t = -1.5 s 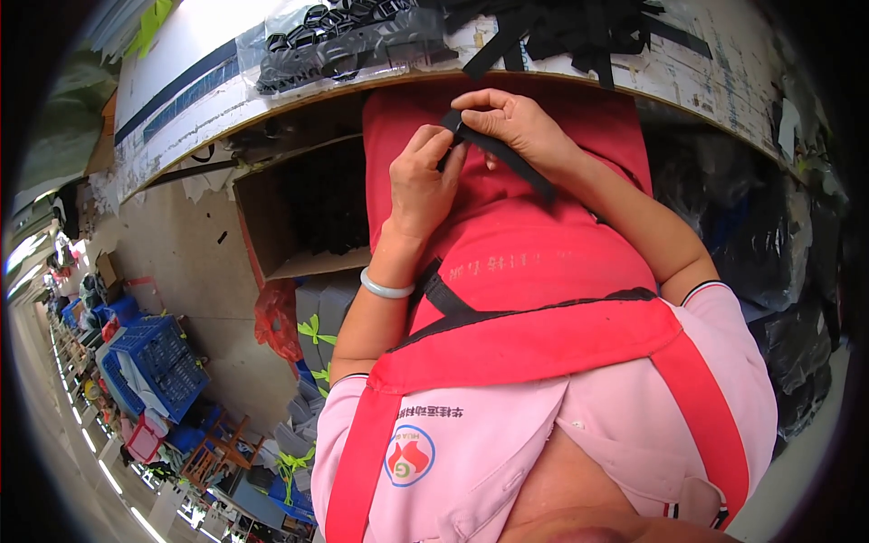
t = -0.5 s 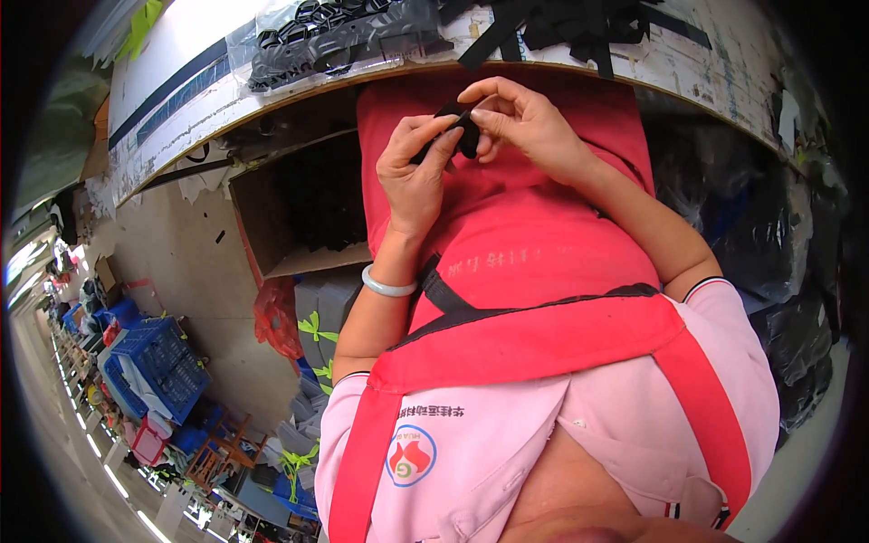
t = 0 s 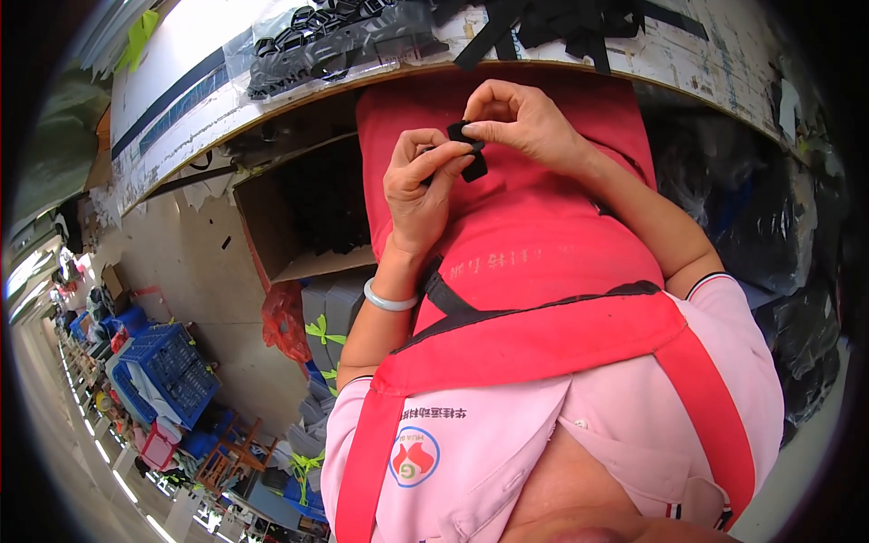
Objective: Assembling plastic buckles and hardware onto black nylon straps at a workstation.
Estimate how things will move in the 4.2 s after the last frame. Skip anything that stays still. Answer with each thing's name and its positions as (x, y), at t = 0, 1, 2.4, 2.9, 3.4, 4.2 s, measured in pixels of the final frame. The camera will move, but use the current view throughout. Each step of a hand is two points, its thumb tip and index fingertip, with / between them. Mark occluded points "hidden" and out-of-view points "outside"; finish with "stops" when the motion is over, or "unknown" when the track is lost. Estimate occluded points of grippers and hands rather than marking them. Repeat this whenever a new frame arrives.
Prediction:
black nylon strap: (485, 41) (485, 41) (504, 150) (499, 159) (465, 121) (464, 137)
black plastic buckle: hidden (458, 148) (443, 118) (441, 125) (451, 112) (455, 121)
handful of black plastic buckles: (426, 176) (451, 192) (425, 158) (427, 172) (450, 157) (435, 160)
left hand: (466, 160)/(467, 149) (453, 160)/(462, 143) (448, 137)/(445, 123) (427, 129)/(443, 124) (450, 123)/(455, 120) (450, 134)/(450, 123)
right hand: (471, 129)/(471, 122) (465, 136)/(471, 140) (465, 107)/(464, 122) (456, 118)/(448, 123) (478, 110)/(464, 103) (467, 117)/(462, 105)

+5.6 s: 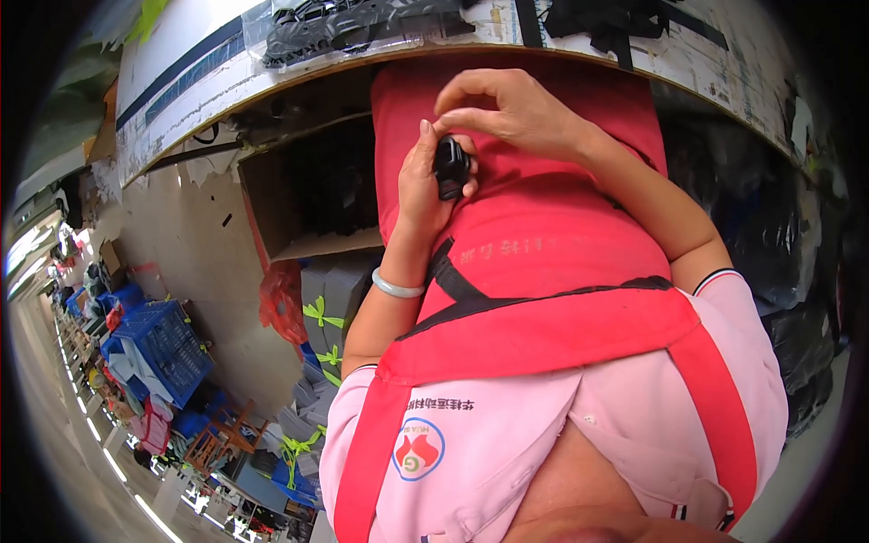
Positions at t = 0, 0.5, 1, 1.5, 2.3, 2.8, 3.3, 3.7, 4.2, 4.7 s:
black nylon strap: hidden hidden (552, 26) (549, 24) (543, 136) (537, 141) (501, 93) (498, 106) (504, 120) (509, 86)
black plastic buckle: hidden hidden (449, 104) (470, 97) (484, 90) (485, 91) (478, 82) (488, 86) (508, 127) (506, 113)
handful of black plastic buckles: (451, 168) (463, 166) (450, 147) (464, 140) (454, 123) (461, 133) (453, 122) (448, 122) hidden hidden
left hand: (416, 122)/(460, 122) (424, 114)/(481, 134) (437, 107)/(461, 118) (458, 99)/(479, 103) (483, 105)/(483, 99) (486, 114)/(485, 102) (471, 91)/(475, 89) (481, 99)/(479, 87) (493, 136)/(498, 121) (490, 140)/(495, 125)
right hand: (449, 122)/(432, 108) (473, 139)/(464, 126) (553, 44)/(550, 28) (553, 35)/(551, 10) (507, 94)/(510, 107) (505, 89)/(490, 94) (516, 82)/(506, 79) (504, 93)/(507, 99) (512, 95)/(505, 102) (512, 67)/(512, 64)

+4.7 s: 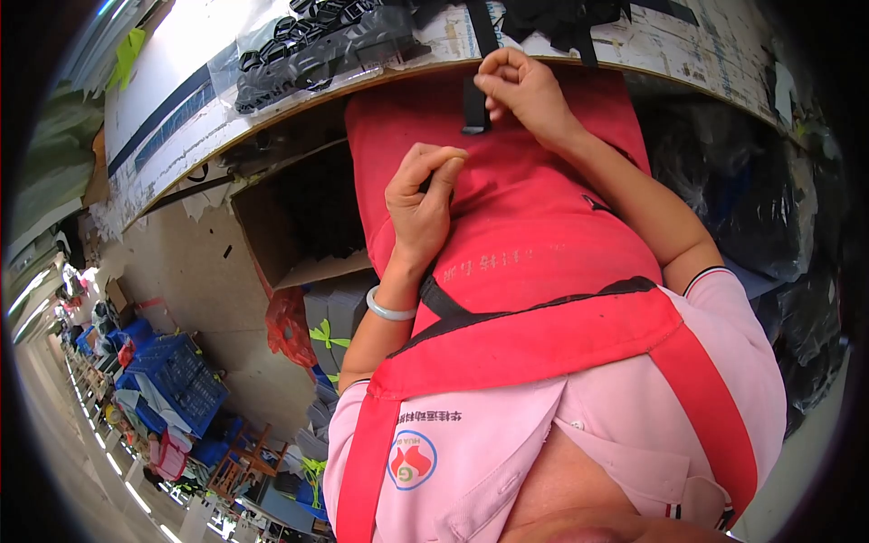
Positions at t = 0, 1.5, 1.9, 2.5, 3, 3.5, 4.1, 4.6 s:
black nylon strap: hidden (480, 81) (475, 152) (469, 162) (464, 136) (459, 145) (462, 141) hidden
black plastic buckle: hidden (442, 127) (445, 124) (452, 125) (436, 122) (449, 127) (466, 163) hidden
handful of black plastic buckles: hidden (435, 172) (424, 161) (429, 163) (434, 165) (414, 161) (421, 182) (313, 211)
left hand: (458, 163)/(461, 147) (436, 130)/(450, 135) (447, 139)/(452, 130) (447, 139)/(450, 126) (430, 125)/(442, 124) (448, 143)/(447, 127) (450, 171)/(453, 159) (291, 192)/(294, 178)
right hand: (474, 83)/(475, 80) (479, 96)/(476, 88) (462, 131)/(470, 148) (464, 120)/(455, 123) (469, 112)/(470, 116) (463, 116)/(457, 122) (470, 111)/(471, 111) (434, 116)/(435, 87)

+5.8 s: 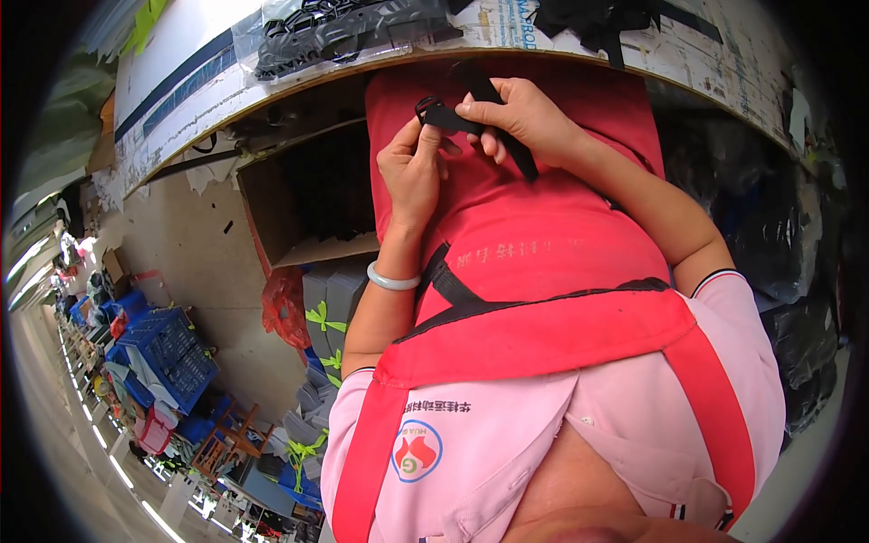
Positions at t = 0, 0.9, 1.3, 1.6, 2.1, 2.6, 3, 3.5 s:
black nylon strap: (459, 122) (443, 98) (453, 106) (473, 123) (480, 137) (450, 141) hidden hidden
black nylon strap: (500, 125) (492, 117) (504, 102) (506, 104) (520, 104) (503, 100) (460, 107) (487, 152)
black plastic buckle: (429, 109) (446, 116) (443, 92) (446, 97) (470, 117) (442, 159) hidden hidden
black plastic buckle: hidden hidden hidden hidden hidden hidden (363, 172) (429, 136)
left hand: (436, 122)/(447, 117) (438, 126)/(440, 111) (436, 104)/(449, 99) (441, 108)/(441, 97) (460, 130)/(463, 117) (413, 162)/(417, 153) (366, 184)/(358, 155) (427, 141)/(432, 127)
right hand: (460, 110)/(468, 117) (452, 97)/(445, 98) (470, 105)/(475, 97) (480, 124)/(498, 128) (476, 104)/(480, 113) (466, 110)/(469, 107) (463, 115)/(458, 117) (458, 128)/(462, 139)

